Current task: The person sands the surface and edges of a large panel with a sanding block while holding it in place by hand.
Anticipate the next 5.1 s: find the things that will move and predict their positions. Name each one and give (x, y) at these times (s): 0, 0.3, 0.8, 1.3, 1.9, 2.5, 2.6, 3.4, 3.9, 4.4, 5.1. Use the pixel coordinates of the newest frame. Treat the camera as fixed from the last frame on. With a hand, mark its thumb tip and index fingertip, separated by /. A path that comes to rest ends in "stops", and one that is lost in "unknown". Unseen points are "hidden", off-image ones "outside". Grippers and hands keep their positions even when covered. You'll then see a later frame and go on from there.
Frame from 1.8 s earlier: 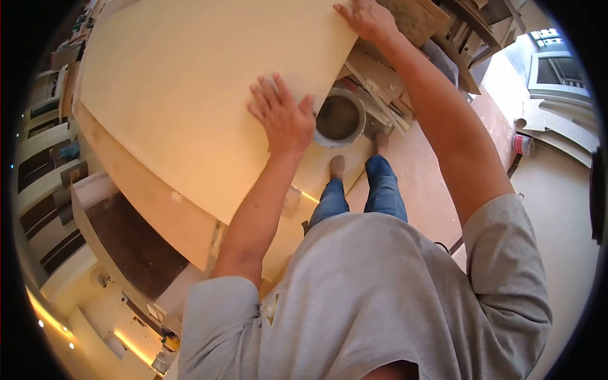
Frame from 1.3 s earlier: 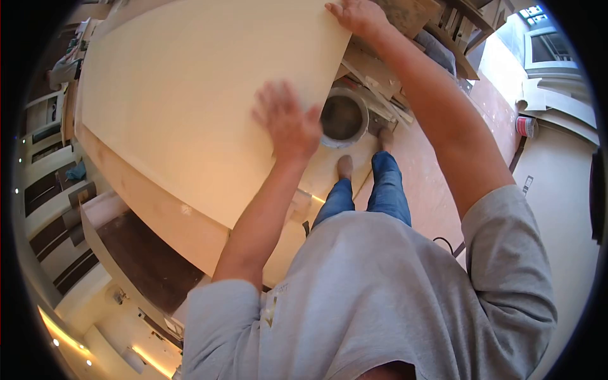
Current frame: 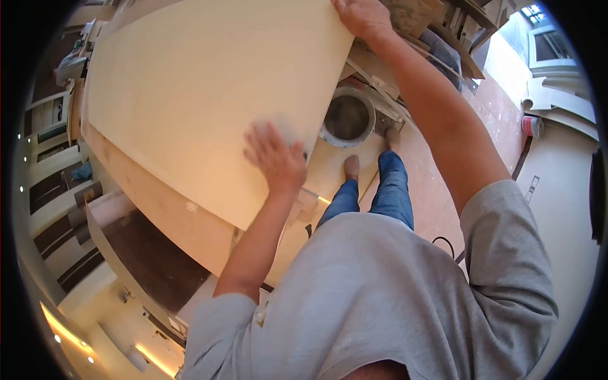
black and yellow sanding block: (296, 158) (297, 146) (299, 125) (300, 104) (298, 131) (296, 157) (296, 154) (293, 128) (291, 111) (265, 188) (275, 149)
left hand: (304, 130)/(271, 110) (329, 73)/(293, 52) (327, 67)/(292, 45) (332, 71)/(296, 47) (313, 96)/(279, 76) (305, 133)/(274, 113) (319, 103)/(286, 80) (312, 111)/(277, 91) (317, 73)/(273, 60) (280, 146)/(242, 144) (307, 111)/(269, 92)

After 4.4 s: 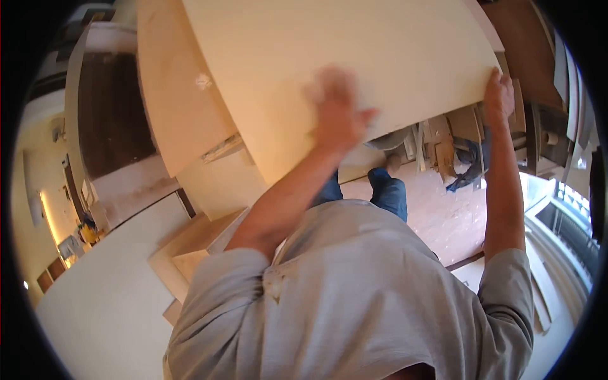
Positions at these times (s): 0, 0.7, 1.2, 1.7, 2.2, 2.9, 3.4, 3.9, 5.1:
black and yellow sanding block: (323, 127) (370, 107) (475, 99) (373, 135) (388, 150) (405, 140) (374, 142) (408, 128) (356, 148)
left hand: (373, 109)/(342, 73) (419, 108)/(412, 68) (487, 94)/(487, 60) (384, 109)/(374, 76) (382, 129)/(376, 94) (354, 100)/(343, 68) stops
right hand: (494, 66)/(500, 75) (493, 68)/(499, 79) (498, 74)/(493, 76) (501, 106)/(500, 108) (396, 154)/(392, 158) (415, 137)/(416, 127) (350, 130)/(392, 137) (391, 116)/(424, 126) (342, 139)/(384, 141)

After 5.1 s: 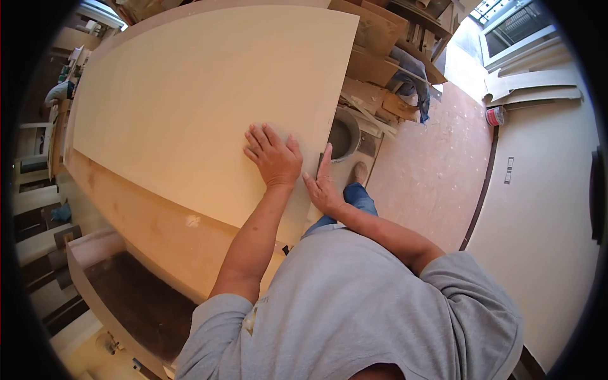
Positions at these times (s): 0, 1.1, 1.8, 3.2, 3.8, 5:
black and yellow sanding block: (321, 164) (253, 167) (254, 166) (261, 162) (259, 166) (257, 166)
left hand: (290, 138)/(263, 126) (234, 165)/(237, 164) (236, 162)/(237, 166) (243, 159)/(247, 164) (242, 162)/(241, 170) (241, 159)/(245, 165)
right hand: (307, 169)/(332, 141) (354, 89)/(372, 89) (356, 105)/(371, 76) (330, 135)/(325, 129) (327, 120)/(330, 121) (332, 113)/(333, 119)

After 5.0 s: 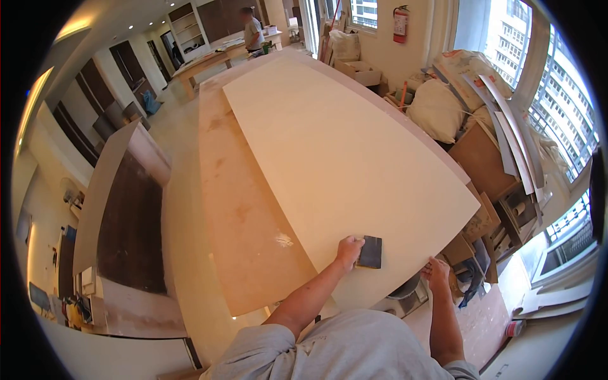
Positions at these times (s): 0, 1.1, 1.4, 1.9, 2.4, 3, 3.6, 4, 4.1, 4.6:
black and yellow sanding block: (369, 252) (369, 252) (370, 251) (369, 252) (369, 252) (375, 250) (400, 258) (427, 243) (441, 234) (469, 200)
left hand: (363, 239)/(361, 245) (363, 240)/(361, 245) (364, 240)/(361, 246) (363, 241)/(360, 246) (363, 241)/(361, 245) (366, 247)/(364, 250) (360, 248)/(352, 235) (339, 244)/(326, 231) (336, 240)/(320, 229) (337, 237)/(318, 229)
right hand: (431, 256)/(429, 260) (419, 264)/(414, 271) (400, 281)/(421, 266) (380, 294)/(392, 270) (396, 262)/(414, 245) (361, 272)/(370, 249) (387, 269)/(404, 249) (410, 249)/(432, 234) (426, 237)/(447, 225) (454, 202)/(473, 195)

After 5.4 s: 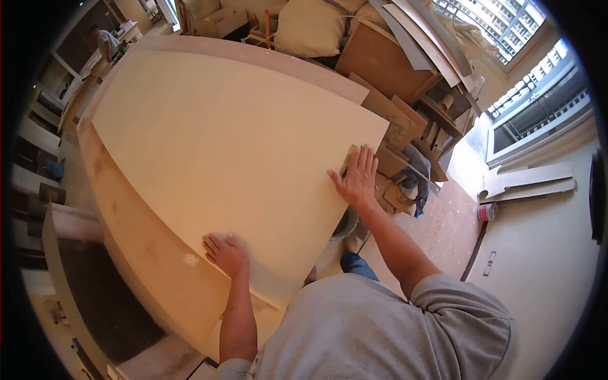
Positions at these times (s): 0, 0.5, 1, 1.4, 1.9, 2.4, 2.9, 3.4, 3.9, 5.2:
black and yellow sanding block: (354, 161) (352, 174) (369, 146) (361, 161) (333, 187) (325, 128) (253, 75) (268, 130) (327, 215) (164, 163)
left hand: (229, 236)/(209, 235) (229, 235)/(209, 235) (230, 235)/(209, 236) (230, 236)/(209, 235) (230, 236)/(210, 236) (229, 235)/(209, 236) (227, 235)/(207, 235) (227, 236)/(207, 236) (208, 265)/(195, 274) (205, 281)/(191, 292)
right hand: (333, 168)/(363, 145) (330, 179)/(365, 158) (344, 154)/(377, 135) (337, 168)/(371, 150) (316, 209)/(335, 174) (313, 152)/(322, 118) (242, 93)/(249, 66) (264, 157)/(260, 119) (321, 244)/(317, 204) (169, 188)/(158, 163)

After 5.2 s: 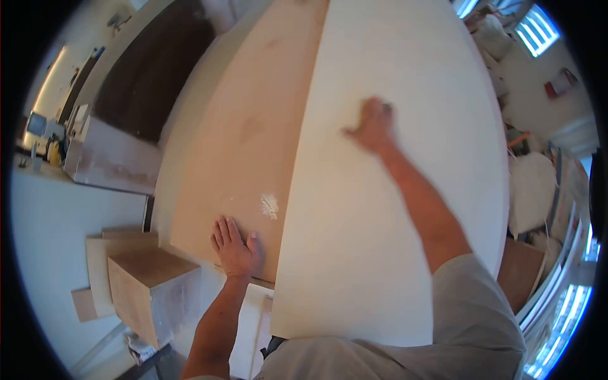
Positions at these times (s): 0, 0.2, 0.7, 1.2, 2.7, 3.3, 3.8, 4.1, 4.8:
black and yellow sanding block: (374, 113) (354, 193) (378, 333) (411, 148) (370, 237) (367, 64) (333, 170) (299, 319) (323, 124)
left hand: (252, 235)/(227, 220) (251, 235)/(227, 220) (253, 239)/(231, 224) (254, 241)/(229, 224) (222, 222)/(199, 211) stops
right hand: (346, 132)/(369, 101) (326, 220)/(353, 176) (347, 338)/(386, 320) (384, 158)/(413, 133) (338, 251)/(369, 220) (346, 72)/(366, 56) (308, 194)/(330, 153) (275, 338)/(296, 306) (302, 141)/(316, 112)

